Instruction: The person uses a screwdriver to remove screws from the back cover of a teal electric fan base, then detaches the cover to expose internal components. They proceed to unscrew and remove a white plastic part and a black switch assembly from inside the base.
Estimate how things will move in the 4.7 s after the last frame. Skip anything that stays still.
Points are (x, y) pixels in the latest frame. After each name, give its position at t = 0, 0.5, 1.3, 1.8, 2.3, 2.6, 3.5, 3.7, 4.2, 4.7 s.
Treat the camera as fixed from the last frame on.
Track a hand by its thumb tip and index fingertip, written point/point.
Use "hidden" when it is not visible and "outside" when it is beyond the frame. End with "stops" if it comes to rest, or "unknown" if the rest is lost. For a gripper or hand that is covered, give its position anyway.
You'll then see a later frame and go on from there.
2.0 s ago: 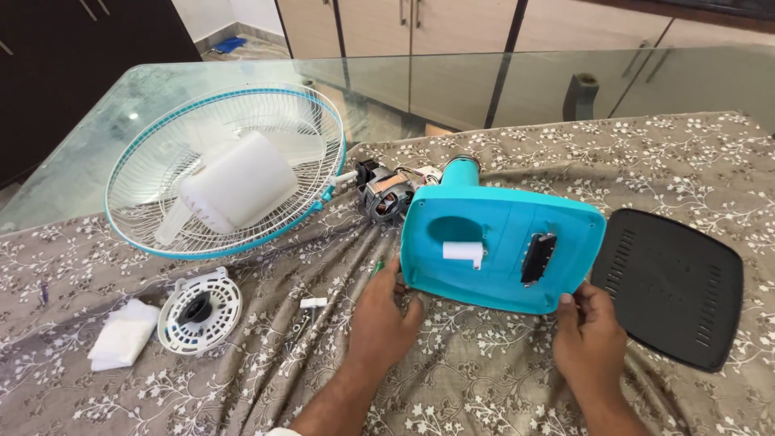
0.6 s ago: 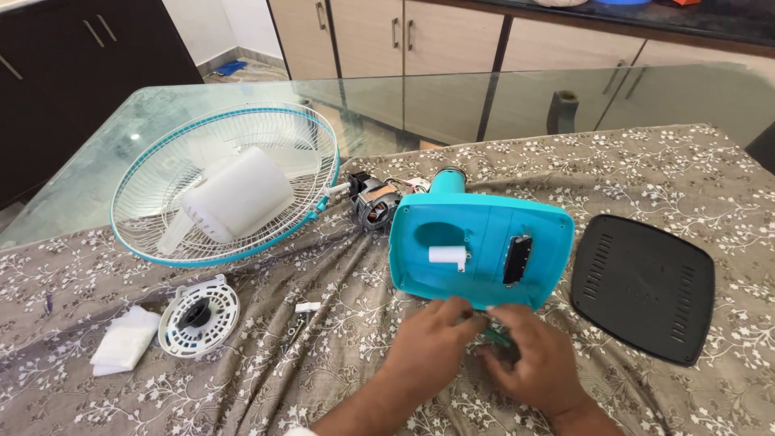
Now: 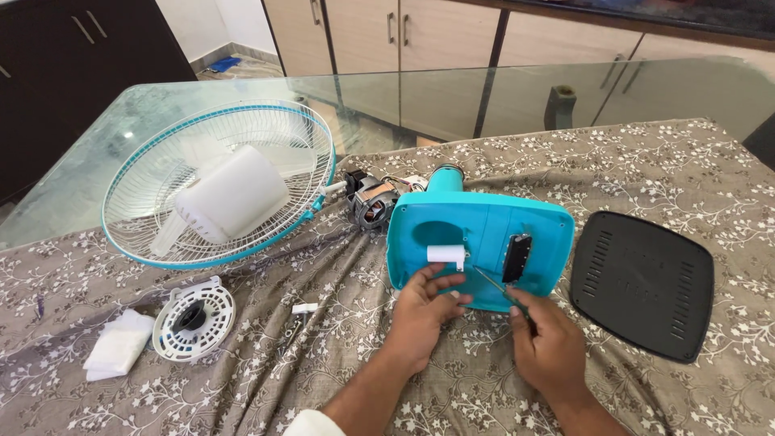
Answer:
green-handled screwdriver: (507, 296) (505, 305) (491, 296) (467, 317) (467, 318) (472, 313) (459, 318) (466, 315) (477, 313) (468, 312)
left hand: (456, 297)/(448, 266) (432, 289)/(455, 258) (425, 277)/(454, 263) (426, 277)/(456, 266) (427, 276)/(456, 266) (431, 280)/(456, 266) (442, 289)/(456, 272) (445, 289)/(455, 269) (447, 290)/(455, 271) (451, 291)/(454, 270)
right hand: (513, 309)/(510, 289) (507, 311)/(514, 302) (510, 303)/(485, 307) (479, 315)/(456, 317) (480, 317)/(454, 318) (484, 309)/(462, 311) (465, 306)/(452, 313) (463, 311)/(466, 324) (487, 309)/(468, 309) (464, 315)/(468, 309)

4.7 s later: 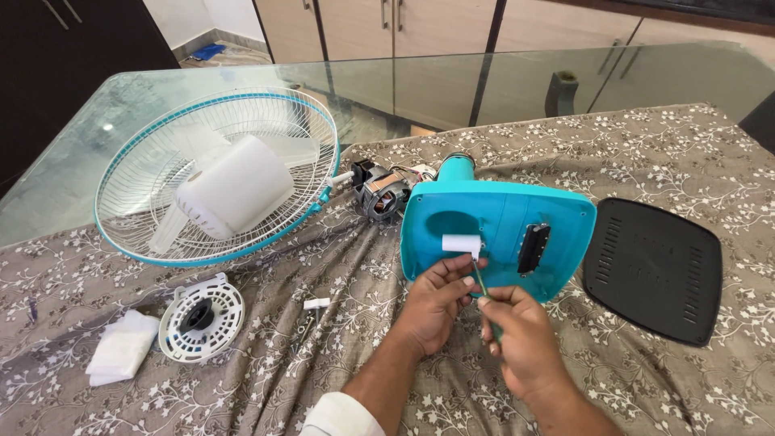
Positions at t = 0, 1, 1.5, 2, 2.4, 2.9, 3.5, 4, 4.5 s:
green-handled screwdriver: (487, 299) (507, 313) (474, 307) (471, 307) (471, 306) (475, 304) (472, 302) stops
right hand: (483, 302)/(486, 297) (513, 300)/(491, 306) (482, 305)/(468, 299) (478, 304)/(467, 303) (477, 302)/(465, 305) (482, 297)/(467, 299) (477, 303)/(466, 293) (479, 298)/(466, 298) (474, 305)/(467, 299)

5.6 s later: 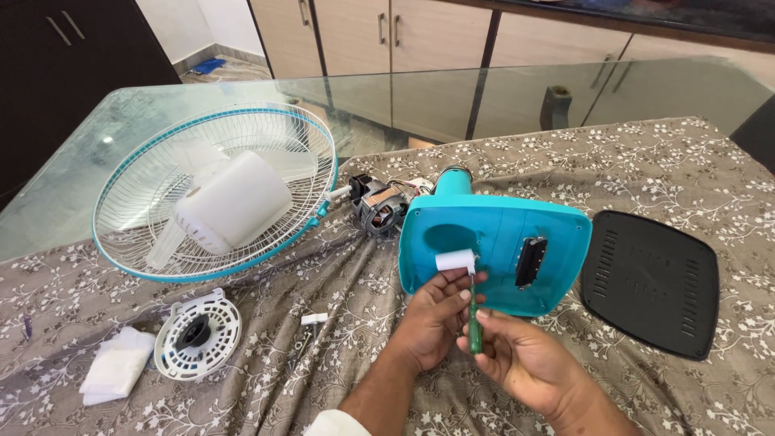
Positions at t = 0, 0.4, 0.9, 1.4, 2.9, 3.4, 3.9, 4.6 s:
green-handled screwdriver: (473, 315) (479, 315) (501, 316) (505, 325) (514, 320) stops
left hand: (469, 294)/(472, 267) (470, 293)/(472, 267) (470, 293)/(473, 272) (478, 296)/(479, 279) (480, 272)/(474, 273) stops
right hand: (488, 316)/(473, 317) (483, 314)/(475, 313) (487, 313)/(492, 318) (495, 324)/(507, 319) stops

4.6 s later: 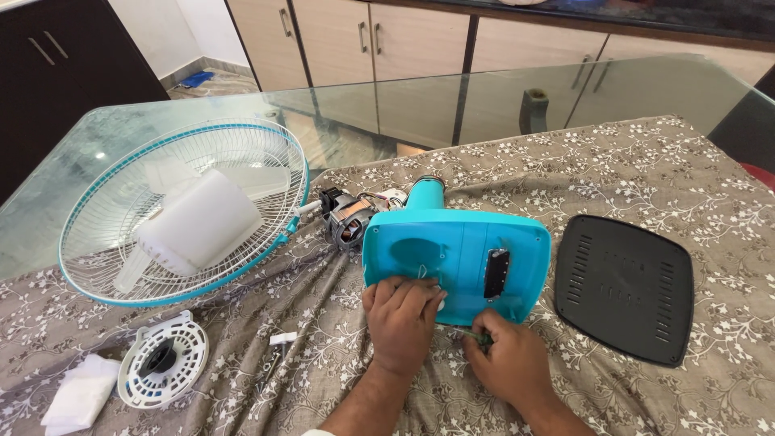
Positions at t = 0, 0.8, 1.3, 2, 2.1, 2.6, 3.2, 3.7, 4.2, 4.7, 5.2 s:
green-handled screwdriver: (481, 338) (467, 361) (454, 382) (459, 369) (459, 367) (457, 380) (471, 359) (482, 345) (511, 326) (516, 347) (519, 344)
white cylindrical capacitor: hidden (447, 341) (437, 363) (439, 348) (440, 346) (430, 368) (271, 321) (263, 332) (271, 327) stops
left hand: (444, 292)/(434, 294) (438, 337)/(425, 336) (417, 363)/(407, 359) (312, 346)/(310, 334) (308, 348)/(305, 334) (423, 396)/(419, 357) (266, 336)/(266, 314) (270, 335)/(261, 321) (440, 324)/(443, 318) (483, 307)/(488, 301) (488, 318)/(484, 281)
right hand: (467, 338)/(476, 333) (440, 360)/(465, 339) (428, 389)/(443, 358) (431, 374)/(453, 353) (433, 372)/(454, 349) (437, 383)/(435, 349) (443, 360)/(455, 344) (464, 353)/(464, 328) (504, 350)/(497, 335) (528, 363)/(505, 342) (523, 350)/(507, 338)

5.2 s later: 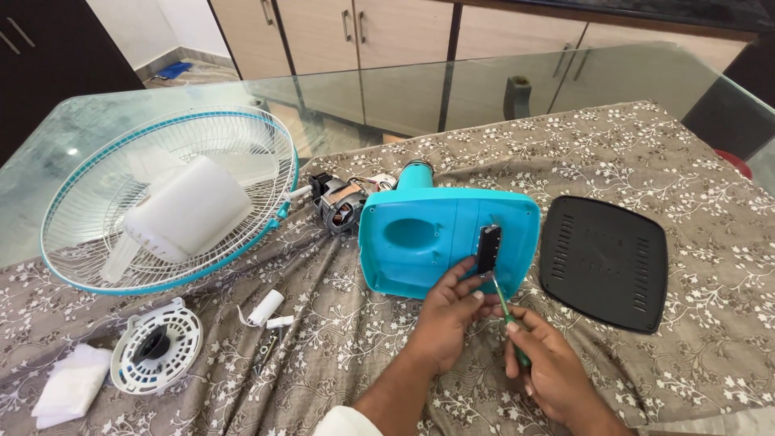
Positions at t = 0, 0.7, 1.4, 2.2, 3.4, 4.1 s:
green-handled screwdriver: (509, 320) (503, 318) (502, 318) (501, 324) (488, 324) (486, 326)
right hand: (513, 324)/(497, 315) (505, 320)/(492, 319) (506, 319)/(490, 320) (500, 303)/(490, 309) (499, 323)/(487, 314) (497, 336)/(478, 330)

